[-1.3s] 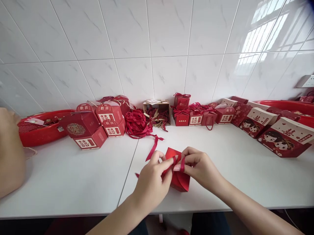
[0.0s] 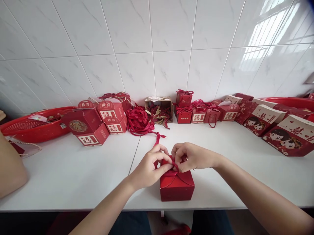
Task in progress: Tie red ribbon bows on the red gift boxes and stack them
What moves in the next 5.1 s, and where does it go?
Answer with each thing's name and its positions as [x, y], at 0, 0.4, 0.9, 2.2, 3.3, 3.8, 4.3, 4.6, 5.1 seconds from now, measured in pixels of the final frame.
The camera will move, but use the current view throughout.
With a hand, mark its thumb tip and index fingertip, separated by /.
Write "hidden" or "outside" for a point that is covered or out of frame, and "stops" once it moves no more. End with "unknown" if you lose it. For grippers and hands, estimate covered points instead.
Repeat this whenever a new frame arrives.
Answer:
red gift box with ribbon bow: [177, 181] [176, 176] [177, 171] [198, 97] [193, 99] stops
left hand: [168, 165]/[169, 168] [160, 163]/[160, 170] [165, 155]/[161, 168] [173, 145]/[171, 138] [173, 148]/[172, 140] [173, 150]/[173, 140] [174, 154]/[175, 144] stops
right hand: [181, 170]/[183, 171] [187, 161]/[190, 164] [193, 157]/[195, 163] [192, 99]/[203, 90] [191, 102]/[199, 89] [168, 97]/[168, 98] unknown

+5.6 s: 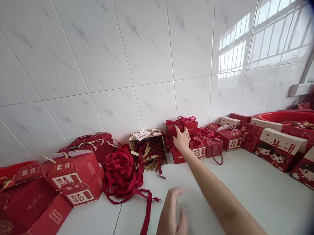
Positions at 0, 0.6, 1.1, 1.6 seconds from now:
left hand: [179, 197]/[179, 182] [170, 146]/[163, 142] [170, 146]/[168, 143] [169, 146]/[171, 144]
right hand: [174, 138]/[174, 127] [175, 133]/[174, 127] [180, 125]/[181, 119] [179, 132]/[177, 126]

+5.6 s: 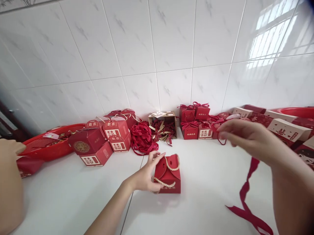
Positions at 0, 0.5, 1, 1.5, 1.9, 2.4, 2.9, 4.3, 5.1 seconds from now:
red gift box with gold rope handles: [168, 174] [173, 175] [171, 174] [172, 175] [174, 176] [175, 177] [174, 178] [181, 174] [183, 178]
red satin ribbon: [247, 186] [218, 185] [214, 179] [211, 179] [210, 181] [211, 184] [212, 181] hidden [201, 189]
left hand: [162, 189]/[166, 154] [172, 170]/[175, 162] [165, 153]/[164, 149] [156, 185]/[159, 174] [159, 183]/[165, 181] [169, 173]/[169, 171] [178, 167]/[179, 170] [174, 166]/[175, 158] [173, 161]/[177, 147]
right hand: [216, 138]/[214, 138] [208, 157]/[207, 163] [199, 168]/[198, 174] [187, 162]/[193, 170] [187, 164]/[194, 172] [184, 162]/[191, 170] [183, 163]/[192, 172] unknown

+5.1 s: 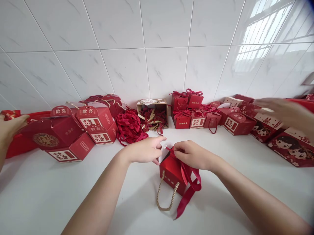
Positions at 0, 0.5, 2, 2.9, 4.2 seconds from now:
red gift box with gold rope handles: [175, 172] [180, 175] [186, 208] [181, 214] [181, 214]
red satin ribbon: [194, 183] [201, 182] [193, 183] [188, 181] [211, 206]
left hand: [164, 154]/[168, 139] [167, 157]/[172, 152] [165, 190]/[152, 204] [154, 215]/[156, 194] [176, 134]/[180, 124]
right hand: [177, 153]/[184, 158] [170, 153]/[176, 160] [202, 191]/[207, 190] [211, 182]/[203, 191] [240, 119]/[217, 112]

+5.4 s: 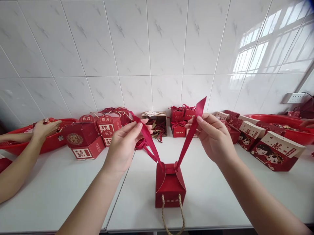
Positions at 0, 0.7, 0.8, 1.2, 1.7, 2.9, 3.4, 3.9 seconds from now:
red gift box with gold rope handles: [170, 185] [170, 185] [170, 185] [170, 185] [170, 185] [168, 183] [168, 185] [167, 197]
red satin ribbon: [177, 164] [174, 138] [174, 138] [164, 146] [169, 152] [169, 174] [167, 177] [168, 185]
left hand: [143, 123]/[147, 120] [176, 130]/[175, 135] [172, 136]/[173, 132] [160, 135]/[164, 136] [142, 148]/[146, 144] [160, 171]/[158, 162] [151, 170]/[147, 174] [150, 194]/[150, 196]
right hand: [198, 118]/[197, 120] [177, 128]/[170, 130] [180, 128]/[173, 130] [180, 144]/[169, 144] [205, 143]/[202, 145] [176, 177]/[175, 160] [188, 180]/[194, 183] [180, 168]/[183, 176]

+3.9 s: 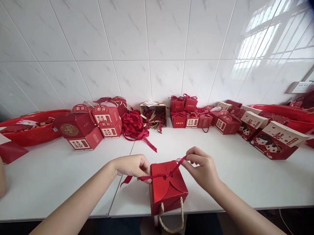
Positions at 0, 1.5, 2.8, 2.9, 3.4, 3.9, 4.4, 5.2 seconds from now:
red gift box with gold rope handles: [167, 187] [173, 174] [171, 171] [171, 171] [177, 168] [188, 140] [202, 99] [196, 101]
red satin ribbon: [168, 174] [172, 162] [171, 160] [170, 160] [176, 157] [190, 132] [204, 93] [196, 94]
left hand: [150, 183]/[150, 185] [164, 169]/[174, 163] [161, 159]/[153, 164] [159, 159]/[153, 163] [162, 158]/[159, 161] [179, 143]/[176, 134] [170, 138]/[169, 138] [168, 138]/[169, 137]
right hand: [181, 158]/[183, 166] [174, 166]/[175, 167] [188, 158]/[189, 164] [188, 159]/[189, 164] [191, 155]/[193, 160] [190, 149]/[198, 135] [199, 102]/[210, 96] [184, 136]/[186, 125]

